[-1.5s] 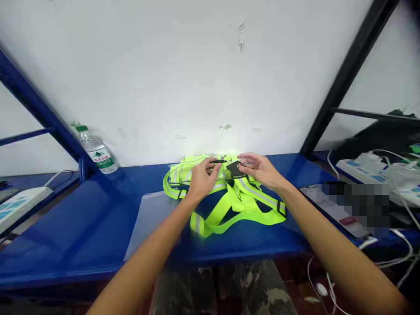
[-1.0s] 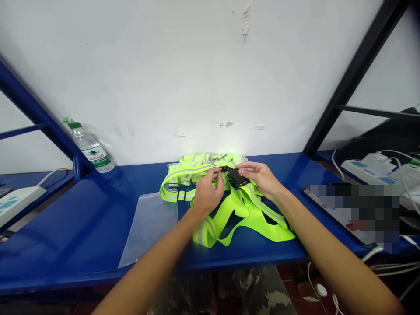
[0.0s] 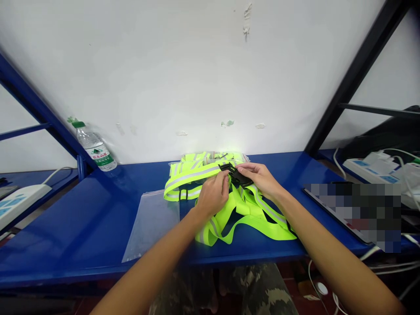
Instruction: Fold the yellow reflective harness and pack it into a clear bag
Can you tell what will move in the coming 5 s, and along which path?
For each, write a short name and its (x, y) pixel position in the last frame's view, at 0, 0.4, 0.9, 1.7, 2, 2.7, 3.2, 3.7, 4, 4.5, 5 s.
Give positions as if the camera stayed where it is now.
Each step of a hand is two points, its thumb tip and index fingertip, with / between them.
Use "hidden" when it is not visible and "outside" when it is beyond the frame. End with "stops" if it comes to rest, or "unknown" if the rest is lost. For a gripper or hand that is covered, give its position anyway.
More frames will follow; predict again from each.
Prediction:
left hand: (228, 180)/(231, 173) (227, 181)/(229, 176) (229, 185)/(237, 168) (228, 190)/(226, 186) (225, 190)/(225, 186) (221, 192)/(228, 187) (224, 184)/(224, 185) (219, 181)/(219, 177) (216, 182)/(220, 178) (214, 183)/(219, 180) (214, 184)/(224, 166)
right hand: (238, 170)/(235, 168) (238, 176)/(236, 170) (240, 182)/(235, 176) (238, 179)/(235, 179) (237, 183)/(230, 181) (242, 186)/(234, 175) (252, 182)/(246, 176) (252, 176)/(238, 169) (251, 177)/(238, 173) (247, 180)/(235, 177) (246, 181)/(231, 180)

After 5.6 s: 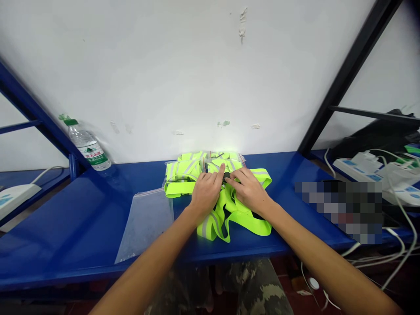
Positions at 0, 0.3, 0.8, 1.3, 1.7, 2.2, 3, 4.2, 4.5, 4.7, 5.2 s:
yellow reflective harness: (226, 202) (226, 202) (226, 204) (223, 198) (217, 174) (213, 166) (227, 166) (229, 159) (228, 165) (226, 103) (226, 174)
left hand: (214, 182)/(224, 165) (215, 183)/(225, 166) (209, 179)/(213, 163) (215, 171)/(207, 138) (226, 133)/(227, 126) unknown
right hand: (235, 182)/(223, 182) (234, 182)/(222, 182) (220, 179)/(221, 174) (222, 171)/(223, 161) (232, 145)/(229, 131) (253, 163)/(252, 161) (266, 132)/(285, 127) (284, 136)/(297, 132) (290, 110)/(297, 116) (304, 54)/(308, 65) (281, 192)/(273, 189)

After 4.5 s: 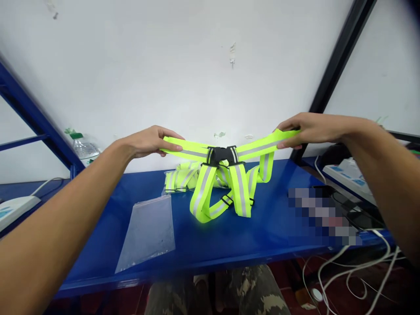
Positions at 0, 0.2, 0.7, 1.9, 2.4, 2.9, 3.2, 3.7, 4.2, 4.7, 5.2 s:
yellow reflective harness: (224, 173) (221, 119) (223, 181) (224, 191) (237, 194) (233, 176) (228, 186) (233, 169) (226, 182) (227, 180) (224, 187)
left hand: (185, 146)/(186, 141) (177, 95)/(165, 86) (182, 201)/(185, 192) (195, 182)/(198, 168) (208, 155)/(207, 141) (206, 175)/(206, 163) (210, 147)/(218, 129) (202, 170)/(202, 163) (181, 164)/(187, 158) (181, 157)/(180, 159) (182, 165)/(181, 159)
right hand: (275, 126)/(282, 129) (281, 83)/(287, 90) (275, 197)/(268, 194) (242, 174)/(244, 177) (220, 183)/(212, 165) (248, 126)/(242, 120) (226, 159)/(219, 150) (275, 116)/(268, 108) (276, 154)/(272, 149) (279, 144)/(285, 139) (269, 155)/(266, 153)

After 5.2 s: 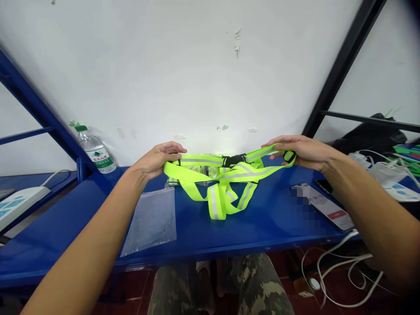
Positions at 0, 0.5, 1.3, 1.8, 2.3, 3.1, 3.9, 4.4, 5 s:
yellow reflective harness: (226, 179) (227, 182) (233, 191) (227, 182) (228, 193) (228, 178) (224, 184) (235, 193) (224, 154)
left hand: (184, 158)/(183, 152) (185, 187)/(183, 177) (195, 181)/(199, 175) (178, 161)/(180, 161) unknown
right hand: (272, 148)/(269, 146) (277, 149)/(280, 146) (283, 151)/(286, 150) (283, 148)/(290, 147) (269, 175)/(265, 168) (273, 156)/(273, 157) (266, 167)/(266, 169) (261, 166)/(256, 167) (247, 155)/(250, 137)

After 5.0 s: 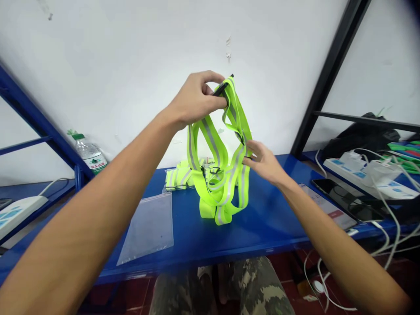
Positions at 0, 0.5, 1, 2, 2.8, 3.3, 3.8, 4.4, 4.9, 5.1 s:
yellow reflective harness: (220, 157) (209, 125) (181, 91) (209, 181) (208, 182) (215, 182) (217, 191) (212, 194) (224, 183) (231, 178)
left hand: (223, 103)/(227, 89) (206, 23)/(199, 51) outside (211, 212)/(206, 193) (194, 178)/(191, 173) (170, 194)/(179, 183) (190, 188)/(191, 185) (208, 163)/(210, 154) (194, 155)/(199, 153) (198, 173)/(202, 160)

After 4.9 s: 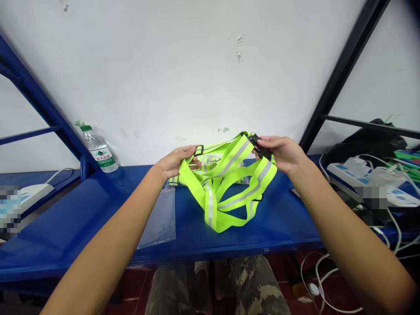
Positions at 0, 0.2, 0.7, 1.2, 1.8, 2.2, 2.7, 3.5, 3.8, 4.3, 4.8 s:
yellow reflective harness: (228, 181) (235, 176) (247, 146) (250, 160) (250, 182) (243, 189) (234, 196) (219, 179) (230, 179) (239, 171) (232, 183)
left hand: (200, 152)/(204, 150) (202, 170)/(207, 157) (196, 165)/(196, 161) (206, 180)/(202, 174) (204, 163)/(209, 163) (199, 169)/(203, 168) (209, 139)/(214, 141) (213, 127)/(216, 130) (209, 127)/(203, 128) (214, 162)/(218, 144) (222, 172)/(215, 165)

